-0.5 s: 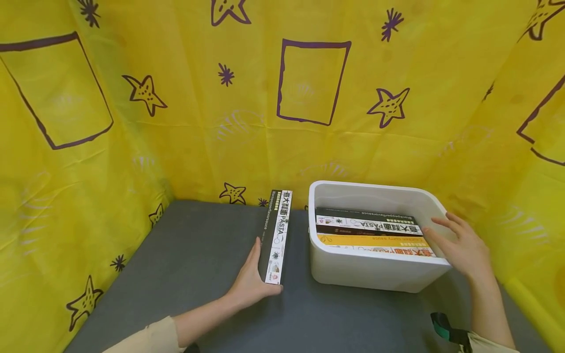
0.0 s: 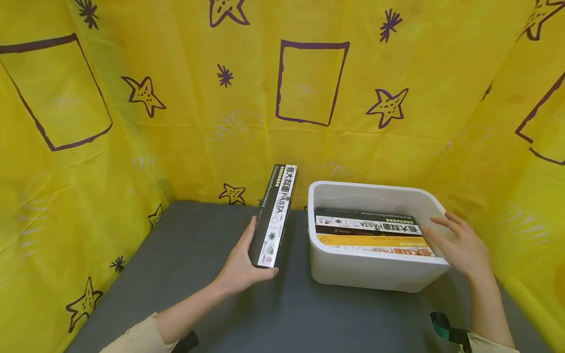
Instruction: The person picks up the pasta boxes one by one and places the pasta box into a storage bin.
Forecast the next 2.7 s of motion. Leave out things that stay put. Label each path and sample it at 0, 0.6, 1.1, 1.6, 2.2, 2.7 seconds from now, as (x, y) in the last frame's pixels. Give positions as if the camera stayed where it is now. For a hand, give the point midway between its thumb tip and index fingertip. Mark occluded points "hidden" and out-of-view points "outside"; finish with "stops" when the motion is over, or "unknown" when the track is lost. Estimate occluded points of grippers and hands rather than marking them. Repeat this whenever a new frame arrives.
black and white pasta box: (275, 215) (292, 202) (316, 200) (331, 217) (351, 221) (367, 227)
left hand: (262, 242) (272, 228) (291, 218) (305, 218) (327, 209) (341, 214)

